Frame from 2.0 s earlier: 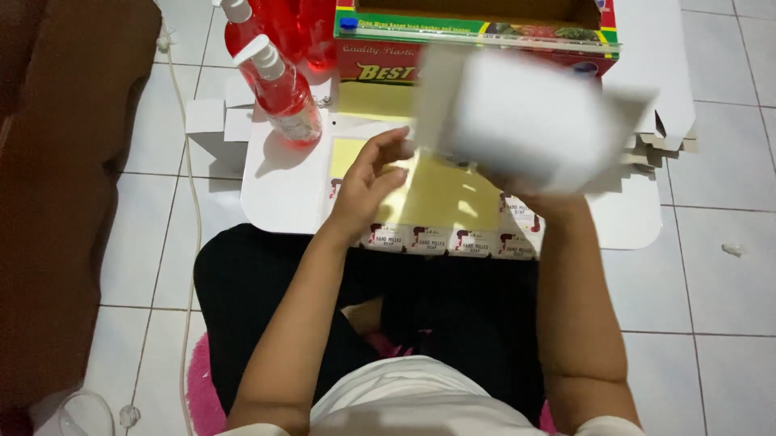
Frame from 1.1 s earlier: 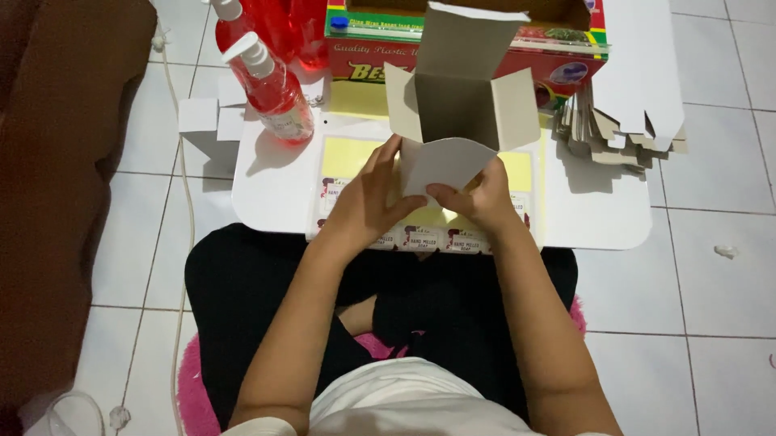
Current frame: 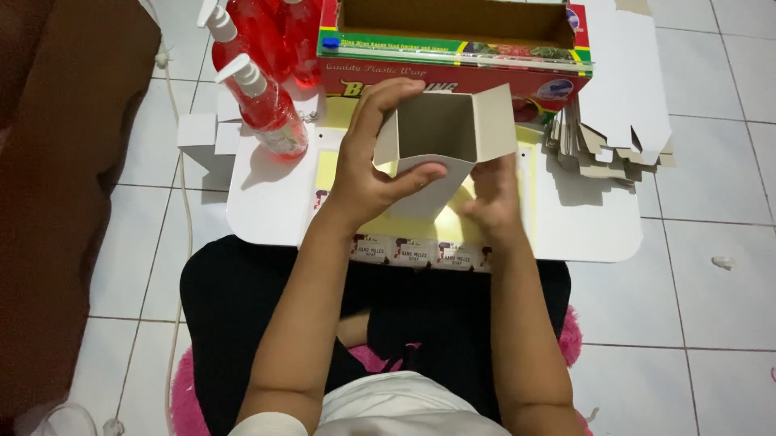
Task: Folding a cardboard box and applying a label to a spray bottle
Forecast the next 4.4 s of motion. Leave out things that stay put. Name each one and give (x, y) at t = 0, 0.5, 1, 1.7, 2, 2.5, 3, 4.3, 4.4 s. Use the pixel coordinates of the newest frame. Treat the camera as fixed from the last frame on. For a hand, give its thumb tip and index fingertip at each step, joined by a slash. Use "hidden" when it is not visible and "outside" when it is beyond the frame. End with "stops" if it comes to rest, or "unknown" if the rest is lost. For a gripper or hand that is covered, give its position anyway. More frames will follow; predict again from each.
white cardboard box: (434, 155) (435, 150) (438, 149) (427, 149) (427, 147) (389, 127) (437, 130) (439, 118) (437, 117)
left hand: (445, 167)/(419, 88) (436, 179)/(403, 90) (422, 213)/(371, 120) (398, 216)/(385, 152) (398, 216)/(386, 148) (396, 212)/(372, 149) (404, 204)/(394, 141) (406, 198)/(394, 131) (407, 197)/(393, 131)
right hand: (463, 208)/(486, 128) (490, 159)/(470, 111) (430, 203)/(508, 122) (421, 210)/(436, 160) (424, 212)/(440, 162) (412, 210)/(444, 144) (427, 196)/(440, 161) (438, 194)/(450, 157) (435, 194)/(449, 157)

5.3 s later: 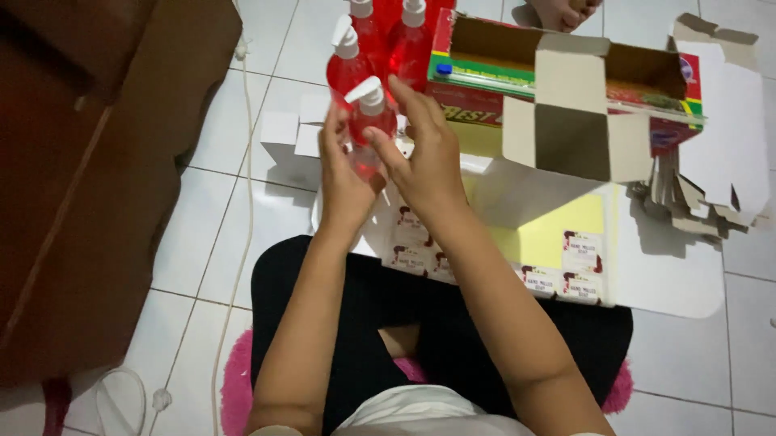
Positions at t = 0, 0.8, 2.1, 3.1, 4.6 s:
white cardboard box: (555, 163) (555, 163) (554, 177) (559, 174) (590, 173)
red pump bottle with label: (370, 131) (509, 84) (564, 138) (538, 158) hidden
left hand: (390, 160)/(334, 105) (500, 159)/(393, 54) (554, 192)/(536, 125) (550, 194)/(521, 134) (562, 158)/(576, 155)
right hand: (369, 129)/(390, 79) (570, 84)/(629, 29) (577, 126)/(594, 99) (586, 140)/(599, 112) (613, 154)/(606, 143)

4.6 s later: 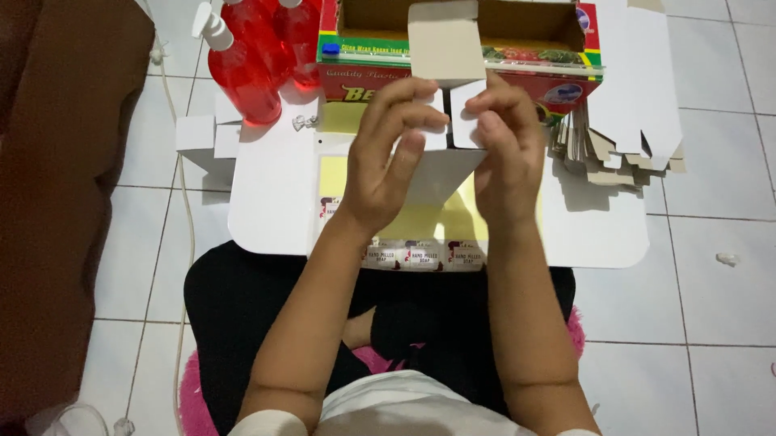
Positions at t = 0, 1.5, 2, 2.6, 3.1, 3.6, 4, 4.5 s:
left hand: (415, 133)/(443, 127) (414, 133)/(439, 127) (416, 133)/(440, 129) (415, 136)/(437, 137) (411, 142)/(434, 146) (432, 154)/(438, 150) (434, 167)/(403, 89) (430, 186)/(399, 109)
right hand: (480, 121)/(474, 111) (489, 132)/(468, 133) (493, 126)/(466, 130) (488, 131)/(463, 136) (501, 159)/(474, 157) (465, 160)/(461, 146) (453, 167)/(478, 118) (436, 186)/(463, 133)

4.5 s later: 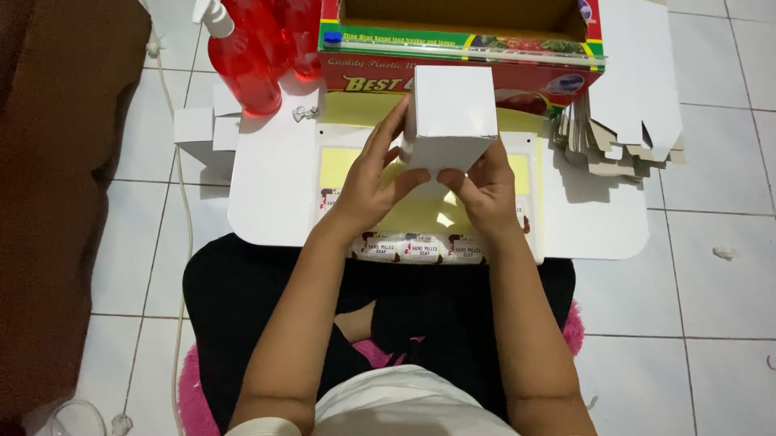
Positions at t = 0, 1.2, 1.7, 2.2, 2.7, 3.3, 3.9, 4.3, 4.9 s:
white cardboard box: (450, 131) (450, 132) (447, 143) (440, 140) (438, 131) (427, 120) (423, 121) (414, 107) (376, 104)
left hand: (434, 175)/(403, 97) (412, 205)/(401, 125) (417, 199)/(401, 121) (420, 202)/(399, 120) (413, 197)/(388, 120) (409, 192)/(377, 115) (399, 195)/(371, 113) (395, 194)/(364, 113) (369, 195)/(339, 99)
right hand: (439, 176)/(467, 122) (439, 198)/(446, 145) (436, 198)/(437, 163) (437, 197)/(437, 160) (424, 197)/(437, 148) (412, 203)/(432, 153) (429, 200)/(427, 151) (402, 195)/(425, 123) (373, 191)/(397, 115)

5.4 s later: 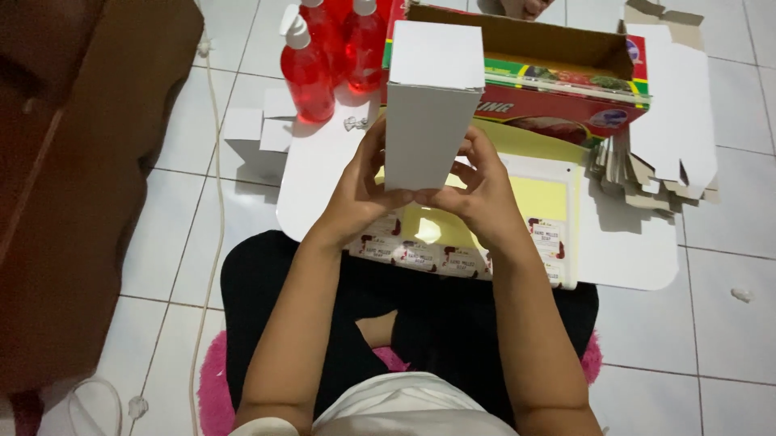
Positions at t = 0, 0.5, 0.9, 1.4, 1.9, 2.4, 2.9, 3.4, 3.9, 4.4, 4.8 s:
white cardboard box: (430, 103) (336, 95) (220, 78) (185, 133) (234, 170) (252, 173) (252, 170) (240, 163) stops
left hand: (418, 200)/(388, 111) (336, 188)/(301, 95) (246, 170)/(201, 89) (205, 188)/(193, 139) (255, 216)/(237, 172) (264, 201)/(246, 166) (270, 197)/(250, 169) (250, 183)/(229, 149) (237, 162)/(246, 122) (391, 155)/(414, 138) (402, 167)/(418, 159)
right hand: (414, 199)/(445, 127) (325, 198)/(353, 122) (230, 168)/(246, 92) (168, 156)/(154, 91) (225, 183)/(213, 141) (252, 182)/(245, 145) (256, 173)/(240, 141) (254, 168)/(242, 148) (260, 164)/(248, 154) (504, 147)/(499, 136) (504, 173)/(499, 168)

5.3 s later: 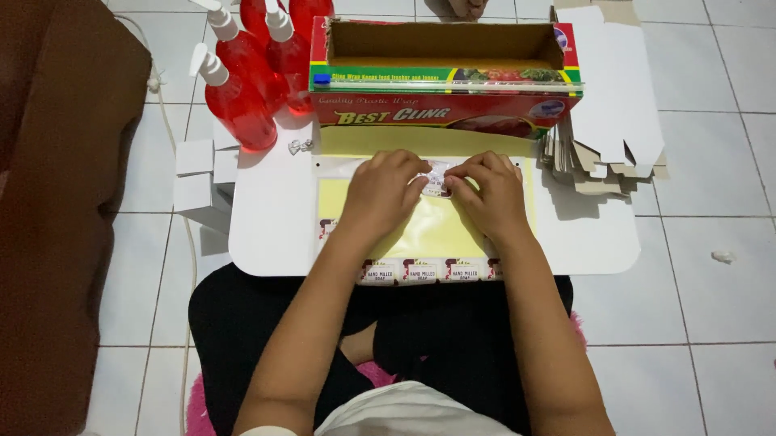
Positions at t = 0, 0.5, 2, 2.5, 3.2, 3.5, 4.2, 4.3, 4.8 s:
left hand: (422, 182)/(426, 174) (417, 190)/(423, 184) (415, 192)/(418, 188) (417, 192)/(420, 190) (415, 194)/(417, 187) (389, 175)/(394, 168) (237, 122)/(205, 99) (224, 122)/(205, 99) (221, 129)/(206, 103)
right hand: (449, 178)/(448, 175) (449, 182)/(449, 176) (448, 185)/(448, 179) (446, 185)/(448, 179) (450, 207)/(444, 185) (451, 209)/(441, 172) (248, 124)/(248, 72) (238, 123)/(244, 69) (235, 135)/(233, 75)

